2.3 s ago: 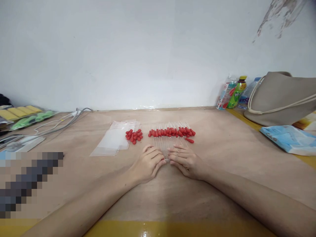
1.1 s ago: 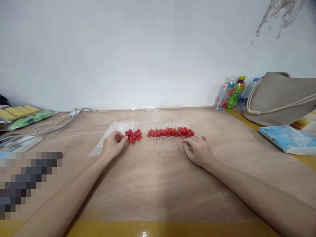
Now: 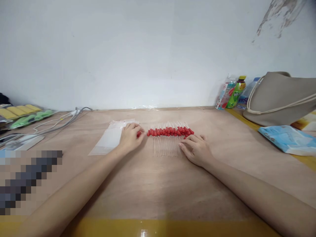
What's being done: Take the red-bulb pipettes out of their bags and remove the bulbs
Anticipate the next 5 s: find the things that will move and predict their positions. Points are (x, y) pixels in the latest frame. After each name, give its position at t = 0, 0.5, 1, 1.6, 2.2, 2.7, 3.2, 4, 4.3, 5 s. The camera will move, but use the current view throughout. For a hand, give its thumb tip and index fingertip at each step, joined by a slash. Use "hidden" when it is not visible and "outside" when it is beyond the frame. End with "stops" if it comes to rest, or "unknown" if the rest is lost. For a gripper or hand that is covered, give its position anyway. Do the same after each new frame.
red rubber bulb: (148, 134) (148, 132) (147, 131) (159, 152) (162, 155) (161, 156) (141, 139) (130, 126) (132, 131) hidden
glass pipette: hidden hidden (150, 126) (169, 151) (167, 155) (167, 156) (185, 139) (183, 146) hidden hidden
left hand: (145, 133)/(143, 133) (153, 130)/(149, 135) (146, 133)/(145, 136) (156, 154)/(155, 151) (163, 157)/(164, 155) (163, 158)/(162, 158) (140, 139)/(144, 142) (132, 126)/(128, 127) (134, 125)/(129, 129) (149, 130)/(144, 133)
right hand: (181, 143)/(182, 144) (184, 140)/(185, 143) (185, 139)/(185, 142) (173, 153)/(168, 145) (170, 157)/(166, 154) (174, 158)/(167, 155) (191, 140)/(187, 137) (181, 148)/(183, 144) (181, 147)/(183, 145) (188, 139)/(186, 142)

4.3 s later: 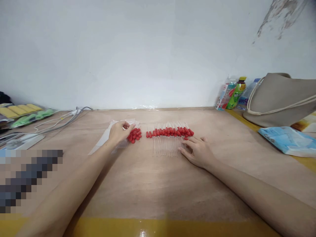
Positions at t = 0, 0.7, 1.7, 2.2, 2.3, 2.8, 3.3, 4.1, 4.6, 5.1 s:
red rubber bulb: (147, 135) hidden (161, 149) (162, 153) (162, 153) (162, 155) (160, 157) (127, 124) (131, 127) hidden
glass pipette: hidden hidden (168, 150) (168, 152) (167, 153) (168, 155) (168, 156) (183, 142) (181, 146) hidden
left hand: (134, 125)/(130, 129) (149, 130)/(144, 133) (159, 152)/(159, 152) (164, 154)/(166, 150) (164, 155)/(166, 151) (163, 157)/(166, 155) (157, 157)/(160, 155) (126, 126)/(123, 122) (129, 126)/(127, 127) (145, 129)/(143, 131)
right hand: (181, 148)/(183, 145) (188, 140)/(186, 142) (172, 153)/(167, 143) (172, 154)/(165, 149) (172, 155)/(165, 150) (175, 157)/(166, 153) (182, 157)/(170, 154) (184, 144)/(183, 143) (180, 147)/(182, 145) (182, 144)/(183, 141)

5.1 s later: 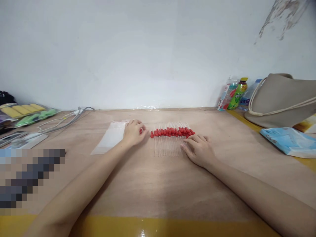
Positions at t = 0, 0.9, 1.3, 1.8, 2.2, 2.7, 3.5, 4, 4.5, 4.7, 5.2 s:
red rubber bulb: (152, 135) (155, 144) (157, 150) (161, 151) (163, 154) (163, 155) (133, 128) (130, 131) hidden hidden hidden
glass pipette: hidden (163, 136) (168, 149) (169, 152) (168, 154) (168, 155) (181, 138) (181, 143) hidden hidden hidden
left hand: (147, 129)/(144, 131) (153, 146)/(149, 149) (156, 151)/(153, 153) (161, 154)/(163, 147) (164, 156)/(166, 152) (164, 157)/(165, 155) (132, 129)/(135, 127) (133, 129)/(131, 131) (154, 134)/(151, 134) (159, 134)/(154, 135) (154, 138)/(152, 137)
right hand: (183, 144)/(184, 141) (184, 146)/(182, 135) (174, 152)/(169, 144) (172, 153)/(169, 152) (170, 155)/(166, 150) (172, 157)/(166, 155) (187, 142)/(181, 137) (184, 143)/(182, 143) (176, 151)/(178, 147) (176, 151)/(178, 145) (189, 138)/(188, 129)

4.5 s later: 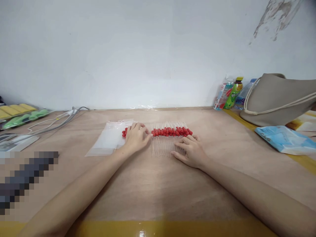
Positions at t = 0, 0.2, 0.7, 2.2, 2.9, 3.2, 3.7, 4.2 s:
red rubber bulb: (152, 133) (152, 133) (152, 135) (162, 156) (135, 133) (128, 126) hidden hidden
glass pipette: hidden hidden (157, 126) (167, 156) (175, 140) (178, 139) (178, 144) hidden
left hand: (151, 134)/(148, 134) (157, 135)/(151, 135) (151, 138)/(149, 138) (164, 158)/(162, 159) (130, 128)/(133, 126) (127, 127)/(126, 124) (141, 128)/(139, 130) (152, 133)/(149, 135)
right hand: (173, 152)/(176, 147) (173, 151)/(175, 145) (186, 138)/(185, 129) (174, 159)/(165, 155) (181, 145)/(176, 140) (184, 141)/(178, 137) (181, 144)/(178, 141) (173, 150)/(175, 144)

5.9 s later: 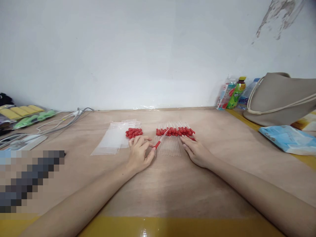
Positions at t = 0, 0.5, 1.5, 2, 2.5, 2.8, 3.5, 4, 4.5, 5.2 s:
red rubber bulb: (157, 145) (159, 146) (166, 153) (167, 156) (166, 159) (151, 146) (124, 124) (138, 132) hidden hidden
glass pipette: (164, 135) (167, 135) (170, 153) (171, 156) (171, 158) (184, 147) (185, 138) (185, 140) (183, 145) hidden
left hand: (154, 147)/(154, 148) (155, 149)/(155, 149) (168, 156)/(170, 153) (168, 157)/(169, 156) (168, 159)/(168, 160) (152, 150)/(156, 152) (128, 123)/(128, 118) (140, 129)/(142, 134) (138, 131)/(141, 130) (149, 136)/(148, 134)
right hand: (185, 146)/(179, 138) (186, 141)/(181, 133) (172, 156)/(167, 154) (175, 159)/(169, 156) (178, 160)/(170, 157) (188, 151)/(179, 148) (190, 141)/(185, 139) (187, 142)/(184, 141) (182, 147)/(181, 142) (180, 154)/(179, 143)

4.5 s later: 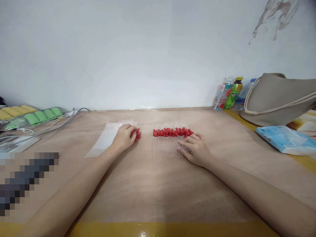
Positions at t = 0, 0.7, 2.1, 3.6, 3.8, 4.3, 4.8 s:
red-bulb pipette: (155, 132) (151, 135) (155, 133) (154, 131) (153, 129) (162, 151) (164, 155)
left hand: (134, 132)/(138, 131) (145, 137)/(144, 135) (123, 142)/(121, 143) (157, 132)/(153, 134) (151, 132)/(149, 133) (152, 153)/(153, 150) (164, 158)/(166, 154)
right hand: (179, 148)/(178, 143) (177, 155)/(176, 144) (179, 152)/(174, 142) (181, 146)/(177, 139) (190, 137)/(184, 132) (170, 155)/(165, 145) (169, 157)/(163, 153)

